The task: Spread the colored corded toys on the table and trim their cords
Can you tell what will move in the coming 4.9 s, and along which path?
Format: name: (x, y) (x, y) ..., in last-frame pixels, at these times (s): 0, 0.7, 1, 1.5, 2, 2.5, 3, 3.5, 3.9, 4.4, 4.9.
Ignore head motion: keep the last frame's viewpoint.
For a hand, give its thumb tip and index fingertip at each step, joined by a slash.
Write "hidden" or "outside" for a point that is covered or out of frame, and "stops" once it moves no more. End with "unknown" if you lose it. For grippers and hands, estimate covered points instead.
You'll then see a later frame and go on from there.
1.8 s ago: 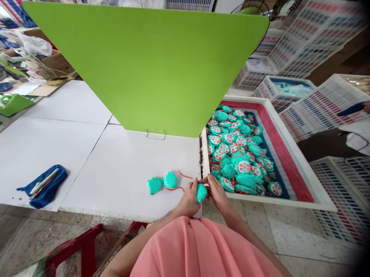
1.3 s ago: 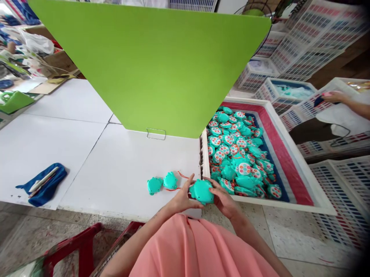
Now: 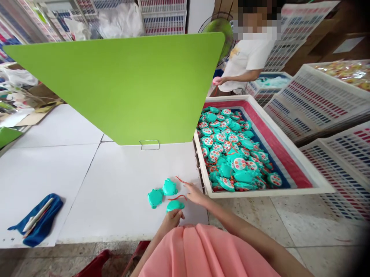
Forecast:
bunch of teal corded toys: (176, 204) (163, 206) (162, 206) (168, 194) (171, 192) (185, 193) (173, 187) (170, 184) (172, 187) (174, 198) (174, 196)
teal toy with orange cord: hidden hidden hidden (224, 183) (220, 180) (198, 196) (186, 186) hidden hidden hidden hidden
teal toy with dotted white face: (238, 163) (238, 163) (238, 163) (238, 163) (238, 163) (238, 163) (238, 163) (205, 178) (187, 183) (190, 182) (176, 180)

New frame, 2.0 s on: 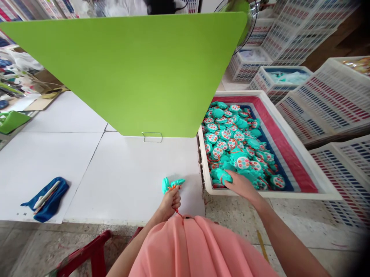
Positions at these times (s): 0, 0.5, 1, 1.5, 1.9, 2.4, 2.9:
bunch of teal corded toys: (171, 185) (185, 187) (173, 180) (170, 177) (172, 180) (173, 190) (173, 188)
teal toy with orange cord: (221, 176) (197, 190) (186, 180) hidden hidden hidden hidden
teal toy with dotted white face: (242, 162) (242, 162) (241, 161) (206, 173) (187, 178) (190, 176) (177, 173)
left hand: (179, 184)/(180, 188) (195, 196)/(192, 197) (174, 183)/(174, 190) (173, 177)/(171, 182) (178, 183)/(178, 189) (170, 195)/(168, 202) (167, 191)/(163, 200)
right hand: (225, 180)/(222, 172) (200, 194)/(192, 182) (238, 162)/(247, 154) (206, 175)/(207, 169) (186, 177)/(188, 176) (189, 176)/(192, 175) (193, 180)/(191, 175)

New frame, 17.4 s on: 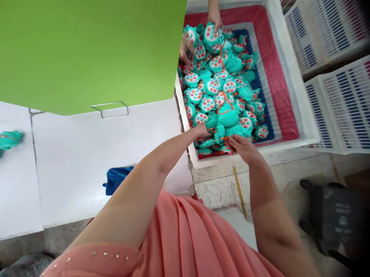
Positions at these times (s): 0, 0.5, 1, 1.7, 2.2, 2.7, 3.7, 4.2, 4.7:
small bunch of teal corded toys: (207, 142) (210, 139) (209, 146) (175, 136) (146, 148) (140, 164) outside (18, 157) (18, 157)
left hand: (213, 136)/(210, 135) (211, 128)/(211, 134) (215, 137)/(211, 143) (158, 142)/(156, 151) (143, 155)/(143, 161) (137, 166)/(147, 178) outside (169, 141)/(177, 137) (207, 135)/(210, 131)
right hand: (227, 138)/(228, 145) (237, 126)/(238, 131) (232, 127)/(230, 129) (224, 114)/(223, 118) (266, 120)/(267, 126) (195, 148)/(199, 145) (134, 184)/(128, 178) (218, 145)/(222, 134) (217, 144)/(220, 136)

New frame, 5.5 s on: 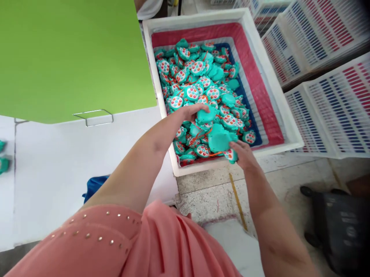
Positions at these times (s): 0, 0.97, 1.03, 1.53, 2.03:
handful of teal corded toys: (205, 115) (156, 152) (144, 156) (155, 142) hidden
handful of teal corded toys: (221, 142) (172, 148) (169, 148) (199, 131) (203, 134)
left hand: (209, 111)/(210, 113) (147, 147)/(160, 146) (131, 152)/(145, 150) (139, 134)/(153, 134) unknown
right hand: (227, 140)/(223, 140) (179, 139)/(175, 137) (181, 137)/(177, 136) (205, 123)/(196, 123) (207, 125)/(201, 125)

